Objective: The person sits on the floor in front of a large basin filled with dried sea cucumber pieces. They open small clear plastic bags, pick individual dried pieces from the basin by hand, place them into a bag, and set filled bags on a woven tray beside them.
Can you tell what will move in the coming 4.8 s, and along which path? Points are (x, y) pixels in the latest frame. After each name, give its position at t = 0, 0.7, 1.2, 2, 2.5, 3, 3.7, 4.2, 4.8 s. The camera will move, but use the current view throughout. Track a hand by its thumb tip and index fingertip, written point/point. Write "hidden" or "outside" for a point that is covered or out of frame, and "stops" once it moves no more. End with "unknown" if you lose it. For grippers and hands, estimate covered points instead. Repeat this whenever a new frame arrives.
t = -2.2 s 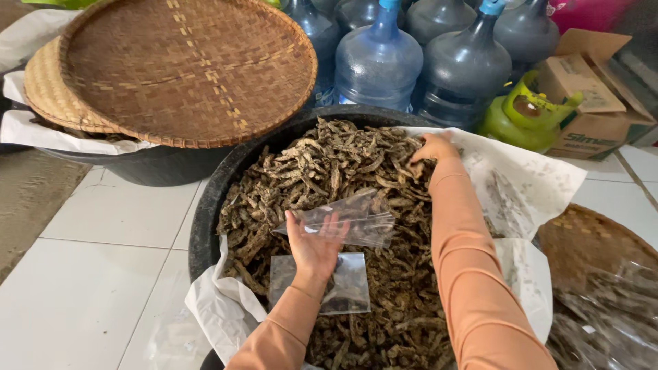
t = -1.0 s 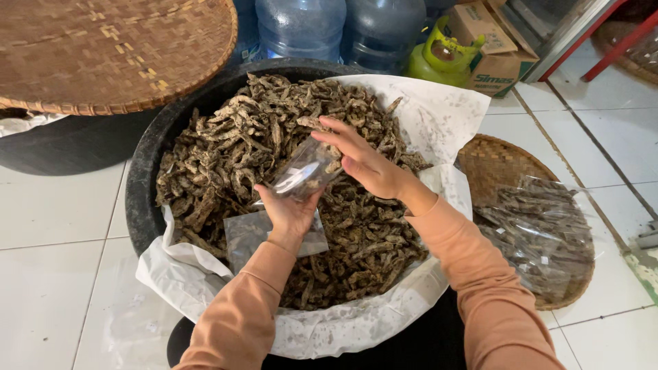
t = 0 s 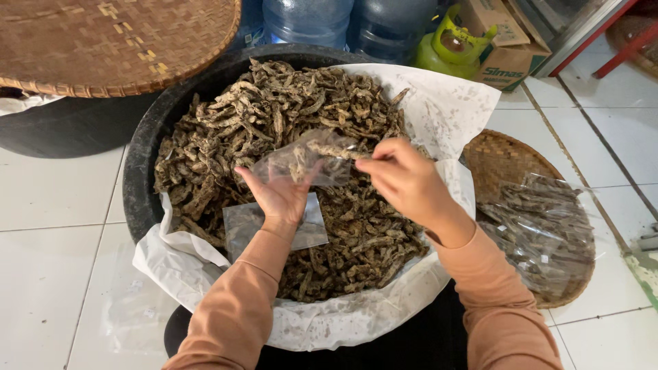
small clear plastic bag: (306, 160) (307, 163) (278, 152) (300, 143) (303, 131) (301, 141) (280, 155) (277, 153) (273, 148)
handful of dried sea cucumber pieces: (324, 153) (293, 163) (261, 159) hidden hidden hidden hidden hidden hidden
handful of dried sea cucumber pieces: hidden hidden hidden (401, 93) (347, 80) (339, 128) (291, 159) hidden hidden
left hand: (234, 172)/(277, 152) (257, 152)/(265, 131) (227, 165)/(236, 142) (251, 167)/(281, 146) (257, 164)/(285, 141) (262, 156)/(286, 135) (217, 153)/(233, 123) (243, 144)/(265, 134) (248, 146)/(261, 140)
right hand: (373, 170)/(366, 162) (328, 188)/(305, 175) (319, 184)/(327, 134) (390, 89)/(403, 81) (334, 88)/(341, 80) (338, 150)/(338, 114) (320, 184)/(317, 173) (301, 202)/(280, 192) (332, 126)/(323, 99)

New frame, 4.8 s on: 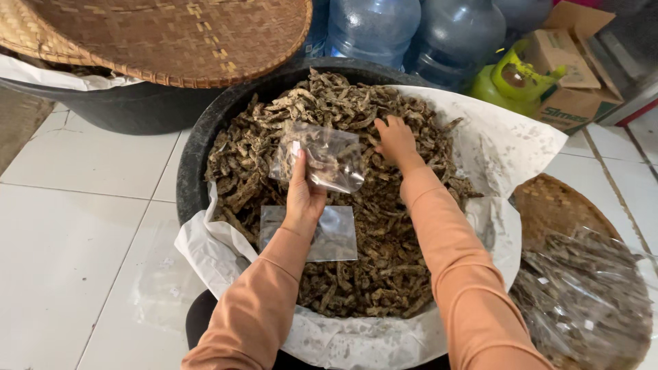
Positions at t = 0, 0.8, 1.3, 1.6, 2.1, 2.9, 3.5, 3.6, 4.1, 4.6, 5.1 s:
small clear plastic bag: (319, 157) (332, 169) (313, 160) (316, 161) (329, 166) (345, 170) (346, 172) (344, 170) (547, 199) (528, 298) (589, 319)
small clear plastic bag: (308, 233) (308, 233) (308, 233) (308, 233) (308, 233) (308, 233) (308, 233) (308, 233) (308, 233) (307, 232) (414, 194)
curved dried sea cucumber piece: hidden hidden hidden hidden (418, 171) (378, 192) (360, 183) hidden hidden hidden hidden
left hand: (296, 151)/(309, 147) (304, 159)/(320, 155) (280, 159)/(298, 147) (281, 160)/(297, 148) (296, 164)/(316, 153) (313, 163)/(335, 157) (320, 166)/(346, 161) (320, 165)/(346, 161) (440, 223)/(444, 207) (330, 220)/(327, 200) (386, 156)/(372, 159)
right hand: (379, 144)/(375, 117) (374, 188)/(372, 182) (386, 137)/(382, 117) (369, 151)/(364, 134) (425, 172)/(433, 165) (384, 196)/(380, 185) (380, 203)/(387, 187) (376, 213)/(378, 183) (536, 240)/(552, 204) (524, 277)/(523, 260) (516, 200)/(530, 180)

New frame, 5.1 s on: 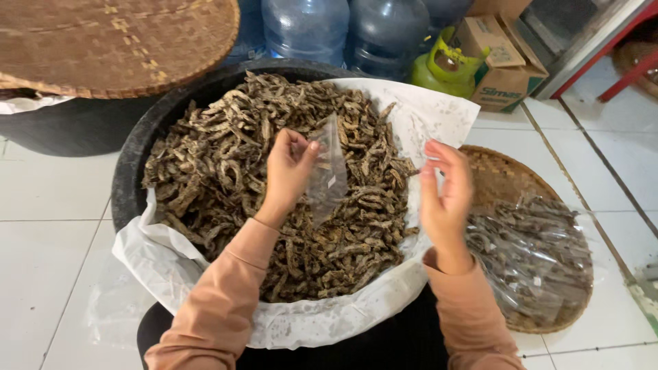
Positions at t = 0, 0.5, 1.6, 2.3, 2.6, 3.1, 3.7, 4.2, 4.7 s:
small clear plastic bag: (324, 170) (292, 158) (321, 137) (223, 144) (244, 138) (268, 145) (281, 153) (283, 154) (282, 159)
handful of dried sea cucumber pieces: hidden hidden hidden hidden (290, 100) (370, 83) (301, 106) (318, 110) (310, 165)
left hand: (315, 144)/(302, 148) (307, 157)/(283, 146) (337, 179)/(326, 145) (167, 144)/(183, 139) (193, 150)/(241, 129) (225, 157)/(265, 147) (236, 162)/(277, 149) (232, 168)/(271, 150) (229, 162)/(269, 148)
right hand: (427, 167)/(435, 147) (320, 159)/(314, 151) (312, 159)/(312, 122) (313, 127)/(289, 96) (299, 108)/(278, 93) (360, 111)/(359, 87) (308, 135)/(308, 106) (313, 135)/(321, 105) (323, 145)/(325, 137)

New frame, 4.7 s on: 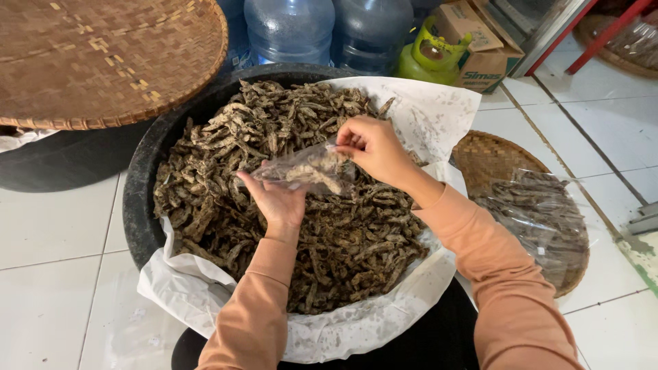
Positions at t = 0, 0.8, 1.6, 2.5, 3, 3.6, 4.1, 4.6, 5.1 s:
small clear plastic bag: (303, 170) (280, 170) (260, 163) (220, 156) (240, 159) (215, 155) (238, 157) (289, 162) (283, 154)
handful of dried sea cucumber pieces: (321, 171) (280, 177) (259, 167) (220, 162) hidden hidden hidden hidden hidden
dark dried sea cucumber piece: hidden hidden hidden hidden hidden hidden (315, 166) (325, 175) (294, 170)
left hand: (237, 177)/(272, 156) (240, 161)/(259, 153) (218, 173)/(234, 153) (178, 185)/(187, 158) (196, 173)/(210, 148) (177, 182)/(188, 157) (199, 173)/(215, 156) (250, 167)/(267, 152) (272, 155)/(285, 149)
right hand: (335, 150)/(337, 141) (331, 194)/(331, 184) (305, 176)/(285, 155) (286, 179)/(277, 174) (327, 174)/(323, 163) (294, 155)/(283, 144) (318, 182)/(315, 158) (324, 172)/(328, 151) (314, 166)/(303, 150)

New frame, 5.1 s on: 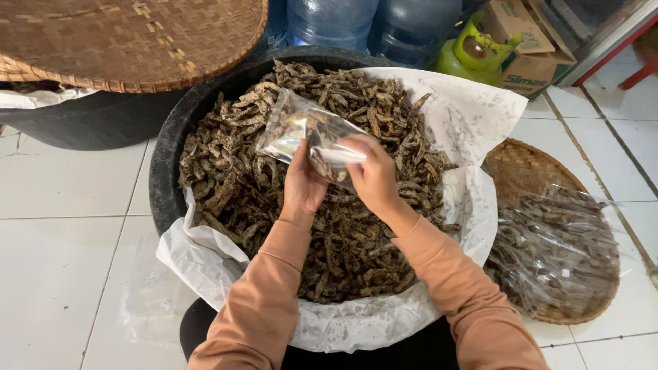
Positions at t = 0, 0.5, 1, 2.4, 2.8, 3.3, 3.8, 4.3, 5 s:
small clear plastic bag: (314, 139) (233, 135) (262, 139) (333, 151) (522, 182) (510, 242) (518, 246) hidden hidden
small clear plastic bag: hidden hidden hidden hidden hidden hidden hidden (48, 288) (285, 155)
small clear plastic bag: hidden hidden hidden hidden hidden hidden hidden (62, 304) (317, 242)
left hand: (300, 139)/(314, 135) (213, 143)/(225, 129) (233, 141)/(247, 130) (320, 152)/(338, 147) (404, 231)/(406, 210) (237, 228)/(228, 213) (158, 264)/(154, 262) (11, 307)/(27, 305) (279, 164)/(283, 158)
right hand: (342, 155)/(333, 137) (301, 199)/(302, 171) (313, 171)/(312, 167) (364, 180)/(361, 154) (519, 221)/(543, 186) (509, 232)/(520, 210) (561, 224)/(571, 211) (451, 170)/(457, 150) (356, 154)/(355, 143)

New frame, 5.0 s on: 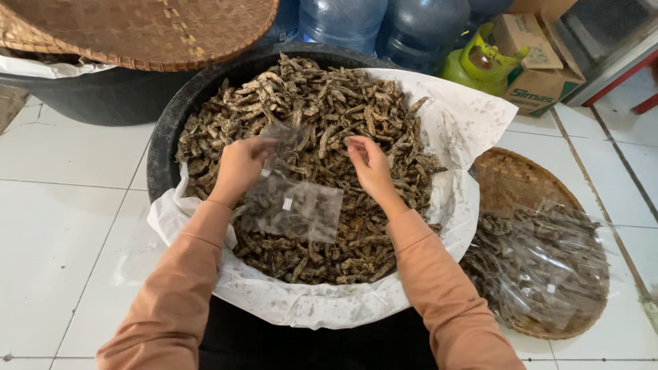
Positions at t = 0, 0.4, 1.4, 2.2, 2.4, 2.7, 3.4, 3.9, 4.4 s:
small clear plastic bag: (280, 144) (341, 166) (309, 126) (233, 132) (212, 118) (254, 127) (308, 139) (305, 144) (296, 149)
handful of dried sea cucumber pieces: hidden hidden hidden hidden hidden (277, 89) (354, 23) (343, 83) (337, 126)
left hand: (273, 152)/(278, 146) (335, 138)/(334, 132) (358, 213)/(341, 171) (208, 115)/(193, 102) (154, 134)/(160, 130) (213, 135)/(244, 119) (262, 151)/(297, 146) (263, 157)/(302, 143) (259, 161)/(292, 142)
right hand: (349, 149)/(350, 139) (361, 141)/(364, 136) (330, 181)/(320, 149) (271, 162)/(248, 138) (269, 105)/(266, 68) (273, 109)/(269, 77) (369, 53)/(364, 28) (349, 102)/(342, 88) (351, 144)/(335, 129)

